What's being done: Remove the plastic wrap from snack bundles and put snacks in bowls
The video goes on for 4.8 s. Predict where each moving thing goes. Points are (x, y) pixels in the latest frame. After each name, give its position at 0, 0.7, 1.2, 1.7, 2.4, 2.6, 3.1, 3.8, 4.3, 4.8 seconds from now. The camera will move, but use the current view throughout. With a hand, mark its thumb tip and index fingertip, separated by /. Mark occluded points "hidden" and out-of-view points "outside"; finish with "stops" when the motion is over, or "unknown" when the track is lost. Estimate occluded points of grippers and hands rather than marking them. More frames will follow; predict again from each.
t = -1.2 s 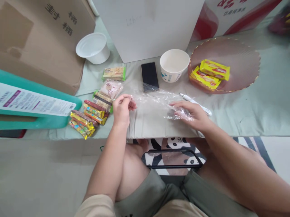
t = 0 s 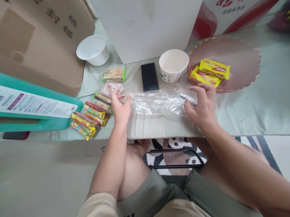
clear plastic wrap: (159, 102) (153, 102) (167, 121) (165, 132) (164, 107) (164, 108) (163, 110) (168, 107) (170, 112) (167, 110)
left hand: (129, 96)/(121, 90) (166, 121)/(168, 110) (159, 111)/(163, 116) (156, 126)/(159, 121) (155, 112)/(151, 115) (154, 107)/(149, 99) (155, 109)/(154, 98) (162, 108)/(158, 100) (158, 106)/(156, 104) (157, 107)/(154, 99)
right hand: (188, 101)/(187, 90) (175, 117)/(175, 118) (179, 117)/(178, 99) (173, 128)/(171, 124) (173, 108)/(174, 98) (174, 107)/(177, 93) (171, 118)/(170, 121) (171, 109)/(171, 109) (178, 103)/(179, 104) (173, 109)/(175, 107)

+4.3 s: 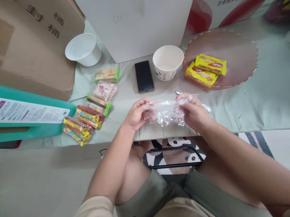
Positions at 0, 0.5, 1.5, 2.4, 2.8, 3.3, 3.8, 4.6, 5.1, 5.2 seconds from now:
clear plastic wrap: (167, 112) (163, 110) (164, 119) (160, 107) (169, 91) (163, 61) hidden hidden hidden hidden
green-edged cracker packet bundle: (107, 75) (107, 75) (107, 75) (107, 75) (107, 75) (107, 75) (107, 75) (143, 65) (160, 95) (165, 99)
clear plastic wrap: hidden hidden hidden hidden hidden hidden hidden (134, 63) (158, 91) (165, 94)
left hand: (153, 107)/(151, 104) (153, 108)/(149, 100) (161, 112)/(158, 107) (156, 102)/(155, 104) (154, 103)/(153, 109) (153, 101)/(152, 107) (153, 105)/(147, 110) (142, 98)/(143, 103) (160, 92)/(161, 91) (167, 93)/(168, 93)
right hand: (174, 102)/(176, 103) (169, 110)/(171, 106) (164, 118)/(168, 118) (161, 110)/(164, 107) (172, 94)/(177, 95) (174, 66)/(167, 61) (115, 84)/(104, 75) (133, 78)/(130, 70) (168, 101)/(166, 98) (175, 101)/(182, 86)

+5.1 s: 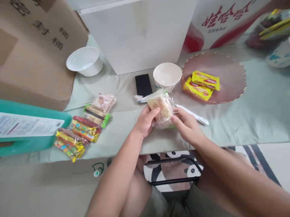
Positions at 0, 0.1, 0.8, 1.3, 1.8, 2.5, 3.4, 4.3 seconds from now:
green-edged cracker packet bundle: (161, 109) (166, 113) (179, 121) (167, 109) (169, 106) (170, 104) (166, 109) (165, 115)
clear plastic wrap: (159, 105) (166, 108) (185, 118) (169, 110) (172, 106) (171, 104) (167, 109) (165, 113)
white utility knife: (194, 116) (194, 116) (194, 116) (194, 116) (187, 112) (180, 117) (189, 109) (189, 109)
left hand: (162, 108)/(162, 105) (169, 108)/(168, 107) (186, 138)/(180, 112) (169, 116)/(167, 104) (171, 113)/(168, 107) (171, 116)/(167, 109) (172, 119)/(159, 99) (145, 103)/(145, 103)
right hand: (169, 116)/(167, 112) (176, 115)/(182, 101) (182, 107)/(182, 106) (177, 110)/(168, 109) (189, 115)/(191, 116) (176, 114)/(180, 126) (178, 122)/(174, 123) (192, 116)/(185, 119)

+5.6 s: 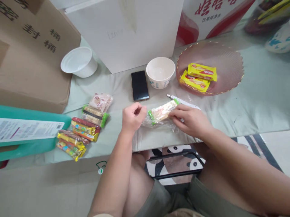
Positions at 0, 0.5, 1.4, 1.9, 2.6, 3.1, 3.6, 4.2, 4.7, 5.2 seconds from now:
green-edged cracker packet bundle: (163, 112) (161, 114) (161, 115) (163, 116) (162, 112) (188, 95) (197, 87) (208, 77) stops
clear plastic wrap: (161, 116) (162, 117) (151, 120) (153, 113) (151, 112) (161, 114) (163, 111) (157, 117) (158, 112) (155, 121)
left hand: (145, 108)/(143, 115) (148, 122)/(153, 111) (149, 117)/(147, 117) (152, 116)/(144, 109) (146, 117)/(145, 99) (145, 114)/(143, 98) (146, 113)/(146, 97) (143, 119)/(147, 97) (134, 112)/(136, 105) (135, 102)/(136, 107)
right hand: (173, 117)/(168, 118) (169, 120)/(159, 110) (166, 120)/(153, 111) (166, 119)/(158, 109) (165, 118)/(157, 103) (175, 103)/(171, 90) unknown

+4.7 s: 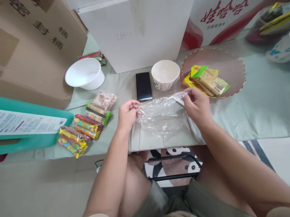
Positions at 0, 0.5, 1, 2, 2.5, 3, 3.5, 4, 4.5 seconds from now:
clear plastic wrap: (161, 113) (158, 121) (155, 106) (155, 117) (158, 123) (159, 118) (163, 122) (163, 118) (159, 115)
left hand: (137, 112)/(140, 105) (139, 102)/(140, 107) (119, 96)/(121, 100) (126, 101)/(126, 103) unknown
right hand: (182, 95)/(182, 98) (173, 105)/(174, 107) (193, 94)/(190, 92) (173, 140)/(171, 142) (173, 143)/(174, 147) (185, 128)/(183, 129) (192, 125)/(192, 126) (191, 114)/(193, 111) (182, 114)/(184, 114)

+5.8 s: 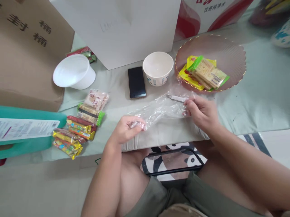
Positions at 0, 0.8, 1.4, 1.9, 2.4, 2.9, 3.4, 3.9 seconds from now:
clear plastic wrap: (162, 108) (161, 114) (155, 117) (157, 114) (158, 119) (152, 127) (151, 127) (153, 115)
left hand: (145, 127)/(144, 129) (137, 122)/(140, 117) (127, 115)/(128, 118) (134, 117)/(134, 111) (138, 117)/(135, 112) (145, 124)/(150, 123) (142, 118)/(145, 114) (152, 117)/(144, 102)
right hand: (186, 102)/(185, 109) (183, 95)/(184, 101) (183, 97)/(183, 96) (184, 105)/(188, 92) (154, 142)/(150, 141) (157, 146)/(158, 148) (155, 143)/(160, 148) (160, 102)/(160, 116)

